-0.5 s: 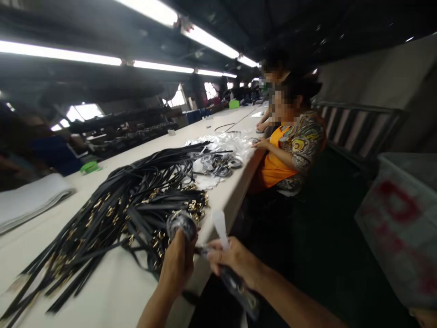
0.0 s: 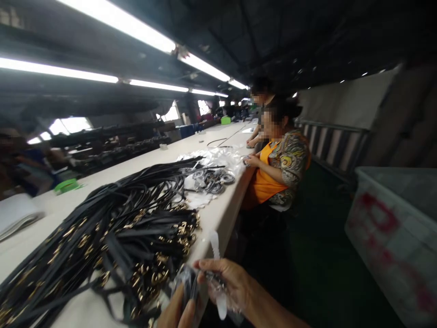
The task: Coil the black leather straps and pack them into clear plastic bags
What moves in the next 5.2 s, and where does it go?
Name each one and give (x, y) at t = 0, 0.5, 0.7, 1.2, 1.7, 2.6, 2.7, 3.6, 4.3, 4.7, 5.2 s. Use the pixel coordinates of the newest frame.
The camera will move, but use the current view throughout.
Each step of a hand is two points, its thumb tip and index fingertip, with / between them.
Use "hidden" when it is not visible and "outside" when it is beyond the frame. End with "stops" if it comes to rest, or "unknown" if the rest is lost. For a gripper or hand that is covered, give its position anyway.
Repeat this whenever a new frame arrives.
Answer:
coiled black strap in clear plastic: (190, 286) (204, 282) (206, 293) (194, 276) (197, 265) (214, 290) (216, 289) (190, 273) (209, 282) (220, 290) (216, 285)
white tie strip: (218, 272) (223, 259) (222, 255) (214, 232) (213, 242) (214, 261) (216, 259) (223, 270) (236, 306) (232, 307) (223, 305)
right hand: (200, 263)/(195, 267) (210, 256)/(215, 266) (210, 256)/(205, 250) (207, 238)/(216, 261) (200, 253)/(192, 257) (212, 277)/(199, 258) (213, 278)/(200, 260) (218, 268)/(218, 283) (218, 284)/(222, 288) (219, 292)/(220, 297) (225, 304)/(220, 297)

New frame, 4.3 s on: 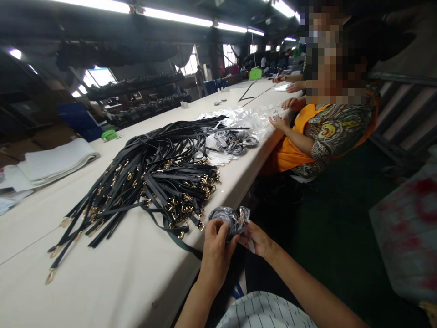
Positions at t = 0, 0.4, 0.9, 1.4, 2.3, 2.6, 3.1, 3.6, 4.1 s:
coiled black strap in clear plastic: (227, 221) (236, 228) (233, 225) (235, 222) (230, 247) (241, 267) (257, 300) (251, 310) (247, 311)
white tie strip: (249, 241) (245, 241) (238, 238) (242, 240) (243, 253) (244, 255) (252, 280) (248, 294) (244, 291)
left hand: (234, 235)/(233, 226) (237, 242)/(238, 231) (236, 240)/(238, 227) (237, 237)/(236, 225) (232, 253)/(231, 252) (246, 268)/(245, 261) (253, 285)/(253, 291) (246, 290)/(244, 297) (242, 286)/(241, 294)
right hand: (235, 224)/(237, 228) (234, 230)/(235, 233) (240, 238)/(236, 233) (242, 232)/(241, 241) (243, 257)/(237, 249) (247, 257)/(246, 264) (253, 286)/(255, 286) (248, 293)/(253, 299) (246, 295)/(252, 298)

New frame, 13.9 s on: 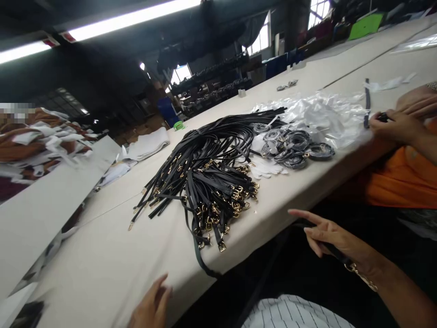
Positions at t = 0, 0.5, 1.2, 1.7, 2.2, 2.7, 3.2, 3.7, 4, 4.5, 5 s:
long black strap with gold clasp: (300, 228) (305, 247) (259, 234) (316, 223) (315, 253) (303, 279) (284, 233) (275, 226) (288, 233) stops
short black strap with gold buckle: hidden hidden (242, 192) (278, 192) (277, 196) (199, 254) (266, 245) (255, 245) (257, 247) (270, 262) (264, 258)
right hand: (303, 227)/(290, 216) (359, 260)/(307, 238) (242, 193)/(243, 199) (291, 192)/(285, 197) (300, 208)/(289, 219) (293, 202)/(270, 216) (281, 178)/(258, 184) (276, 208)/(260, 202) (301, 206)/(282, 204) (305, 209)/(297, 206) (301, 207)/(291, 204)

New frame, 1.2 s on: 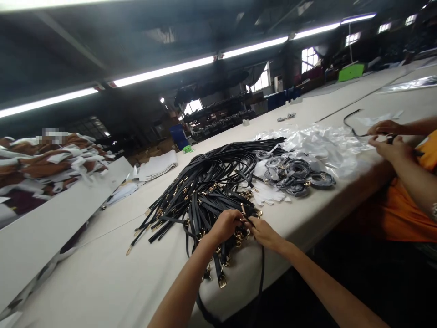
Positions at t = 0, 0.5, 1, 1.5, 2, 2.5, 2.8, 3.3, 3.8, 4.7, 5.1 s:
long black strap with gold clasp: (263, 269) (322, 259) (319, 294) (308, 326) (286, 268) (278, 259) (292, 269) (295, 268) (292, 266) (305, 287) outside
short black strap with gold buckle: (244, 219) (281, 222) (278, 226) (198, 282) (269, 282) (258, 282) (260, 285) (275, 306) (268, 301) (236, 299) (253, 305)
left hand: (239, 222)/(243, 221) (238, 221)/(241, 213) (289, 254)/(300, 235) (221, 273)/(226, 271) (294, 279)/(300, 289) (283, 282)/(284, 289) (287, 293)/(286, 294) (280, 291)/(281, 279) (281, 297)/(280, 291) (258, 306)/(250, 302) (274, 318)/(269, 320)
right hand: (245, 220)/(245, 227) (293, 222)/(287, 227) (300, 240)/(291, 252) (293, 233)/(271, 247) (280, 207)/(258, 212) (276, 238)/(262, 231) (301, 238)/(284, 234) (308, 242)/(301, 239) (304, 239)/(294, 236) (387, 255)/(384, 256) unknown

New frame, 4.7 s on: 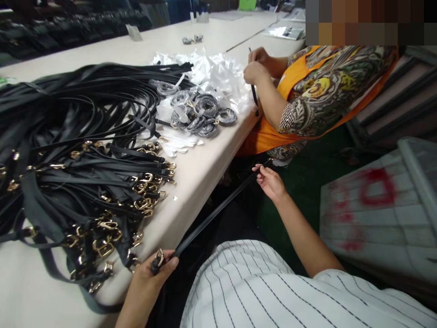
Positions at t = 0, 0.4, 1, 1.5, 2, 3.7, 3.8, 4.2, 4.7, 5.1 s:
long black strap with gold clasp: (217, 211) (230, 234) (225, 231) (210, 245) (202, 243) (185, 231) (182, 225) (179, 230) (173, 239) (169, 245)
short black strap with gold buckle: (156, 265) (176, 257) (168, 269) (173, 259) (177, 246) hidden hidden (172, 236) (188, 243) (188, 247)
left hand: (180, 255)/(174, 252) (194, 253)/(192, 255) (187, 265)/(185, 268) (191, 259)/(190, 261) (184, 248)/(188, 237) unknown

